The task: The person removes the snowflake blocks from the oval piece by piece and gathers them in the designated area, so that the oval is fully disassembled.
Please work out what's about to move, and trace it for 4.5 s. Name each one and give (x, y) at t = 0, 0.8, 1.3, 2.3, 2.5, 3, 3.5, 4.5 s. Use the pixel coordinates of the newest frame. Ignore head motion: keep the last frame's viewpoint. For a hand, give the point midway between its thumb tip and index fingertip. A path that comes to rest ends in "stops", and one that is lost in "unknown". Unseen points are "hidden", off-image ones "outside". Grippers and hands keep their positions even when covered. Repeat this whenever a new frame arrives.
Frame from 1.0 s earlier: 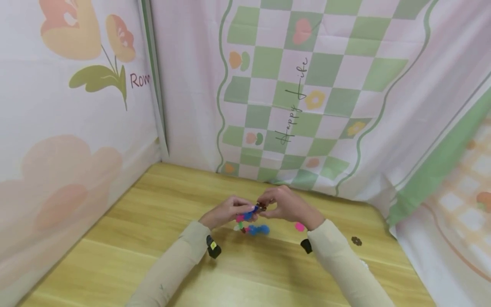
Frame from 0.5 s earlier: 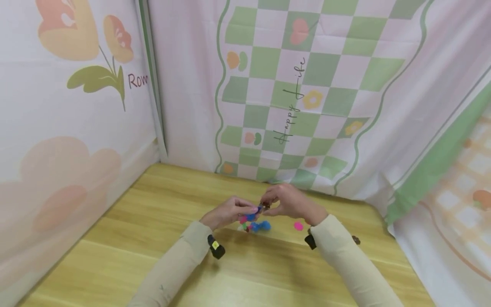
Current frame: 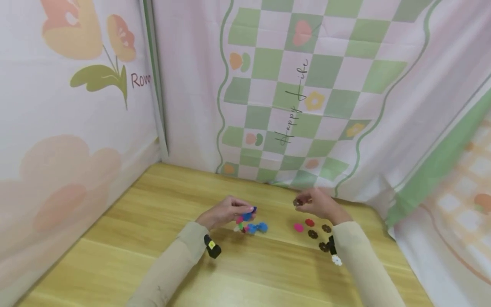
brown snowflake block: (298, 202) (294, 215) stops
dark blue snowflake block: (253, 210) (253, 208) (254, 204) (258, 205) (260, 202) (265, 200) (321, 190) (342, 228)
light blue snowflake block: (247, 217) (247, 216) (249, 211) (252, 210) (255, 206) (259, 203) (251, 202) (248, 203)
pink snowflake block: (240, 219) (240, 220) (242, 215) (245, 214) (248, 209) (252, 205) (244, 203) (241, 205)
green snowflake block: (241, 226) (241, 225) (243, 222) (245, 221) (248, 220) (249, 218) (240, 218) (237, 217)
white snowflake block: (236, 229) (237, 229) (239, 226) (241, 227) (244, 223) (245, 222) (236, 219) (233, 219)
light blue snowflake block: (262, 227) (263, 227) (263, 226) (267, 234) (270, 233) (265, 236) (257, 234) (253, 229)
joined light blue snowflake blocks: (252, 229) (253, 229) (255, 227) (259, 233) (263, 232) (259, 234) (251, 232) (246, 227)
left hand: (265, 212) (264, 211) (266, 206) (269, 205) (269, 208) (272, 205) (264, 205) (261, 205)
right hand: (305, 206) (304, 215) (287, 198) (266, 204) (269, 202) (275, 200) (328, 193) (349, 233)

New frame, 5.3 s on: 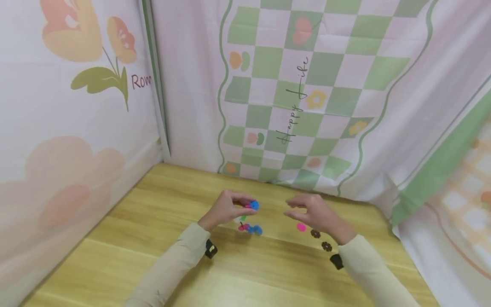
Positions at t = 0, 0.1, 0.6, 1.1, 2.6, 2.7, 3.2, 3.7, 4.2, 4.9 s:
light blue snowflake block: (254, 205) (254, 206) (255, 208) (256, 211) (299, 200) (309, 203) (367, 231) (373, 250) (373, 254) (373, 254)
pink snowflake block: (244, 227) (243, 227) (244, 228) (247, 228) (233, 223) (236, 224) (238, 226) (239, 228) (240, 229) (244, 229)
right hand: (296, 208) (286, 209) (265, 209) (266, 213) (307, 203) (317, 207) (373, 234) (379, 253) (366, 234) (272, 210)

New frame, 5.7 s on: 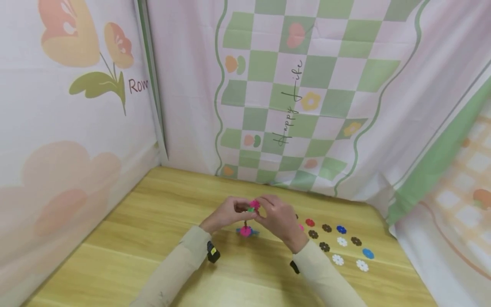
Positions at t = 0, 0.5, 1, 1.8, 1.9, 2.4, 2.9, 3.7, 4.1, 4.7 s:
pink snowflake block: (255, 205) (257, 208) (262, 208) (338, 222) (336, 229) (330, 237) stops
right hand: (265, 207) (267, 210) (270, 211) (344, 225) (343, 232) (337, 240) (338, 232) (271, 218) (264, 219) (268, 216)

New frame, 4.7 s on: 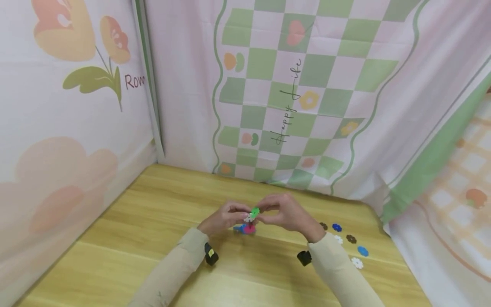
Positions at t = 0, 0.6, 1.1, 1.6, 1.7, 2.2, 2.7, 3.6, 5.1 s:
green snowflake block: (255, 212) (258, 218) (259, 218) (287, 206) (292, 204) (348, 216) (352, 225) hidden (350, 229)
white snowflake block: (249, 217) hidden hidden hidden hidden (245, 214) (245, 212) (248, 207) (253, 206)
brown snowflake block: (248, 223) (246, 225) (246, 224) (249, 227) (242, 228) (239, 220) (239, 218) (241, 213) (249, 211)
pink snowflake block: (249, 229) (239, 228) (239, 225) (241, 229) (235, 230) (233, 224) (233, 222) (236, 219) (242, 221)

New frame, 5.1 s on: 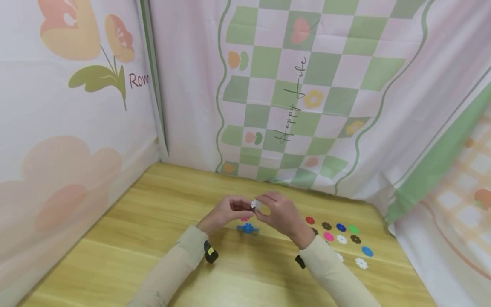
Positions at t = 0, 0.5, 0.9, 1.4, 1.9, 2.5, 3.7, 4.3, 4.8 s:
white snowflake block: (255, 204) (260, 205) (277, 198) (363, 222) (367, 237) hidden (368, 240) stops
brown snowflake block: (252, 209) (254, 208) (257, 209) (248, 209) (248, 210) (252, 210) (258, 207) (264, 208) (317, 198)
pink snowflake block: (245, 219) (247, 219) (250, 219) (241, 217) (240, 219) (246, 217) hidden (257, 210) (246, 210)
right hand: (266, 206) (270, 208) (290, 201) (368, 223) (376, 239) (334, 214) (267, 208) (272, 209) (322, 202)

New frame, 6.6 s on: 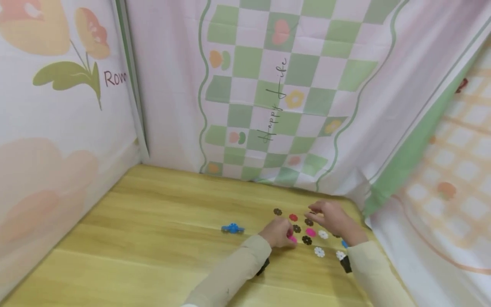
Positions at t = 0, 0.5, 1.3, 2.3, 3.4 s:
light blue snowflake block: (240, 230) (239, 230) (238, 230) (249, 220) hidden
joined light blue snowflake blocks: (232, 229) (233, 229) (234, 230) (238, 217) (231, 222)
left hand: (303, 244) (268, 228) (243, 232) (254, 222) (248, 221)
right hand: (315, 213) (282, 211) (247, 233) (257, 222) unknown

